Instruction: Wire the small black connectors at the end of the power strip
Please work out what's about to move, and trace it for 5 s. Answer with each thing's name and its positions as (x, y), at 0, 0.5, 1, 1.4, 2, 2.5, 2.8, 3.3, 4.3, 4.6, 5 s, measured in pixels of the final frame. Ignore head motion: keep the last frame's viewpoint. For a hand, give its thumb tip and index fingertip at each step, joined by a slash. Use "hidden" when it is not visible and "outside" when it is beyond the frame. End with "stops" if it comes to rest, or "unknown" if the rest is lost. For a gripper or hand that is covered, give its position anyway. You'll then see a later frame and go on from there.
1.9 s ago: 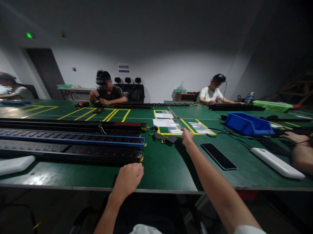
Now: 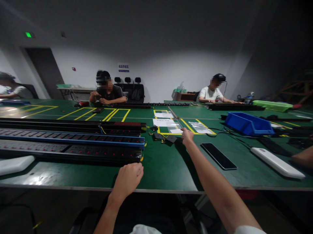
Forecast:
right hand: (182, 129)/(182, 130) (181, 129)/(182, 130) (182, 129)/(182, 130) (181, 129)/(182, 130) (182, 128)/(181, 129) (181, 128)/(181, 129) (181, 128)/(181, 129) (175, 130)/(176, 131) (162, 140)/(162, 140) (159, 140)/(162, 140) (160, 138)/(161, 140)

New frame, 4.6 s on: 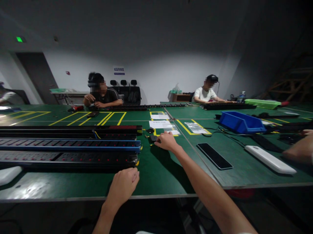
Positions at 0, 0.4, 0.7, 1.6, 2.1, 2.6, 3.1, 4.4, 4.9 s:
right hand: (156, 143)/(159, 143) (156, 141)/(157, 143) (151, 140)/(152, 142) (144, 144)/(145, 146) stops

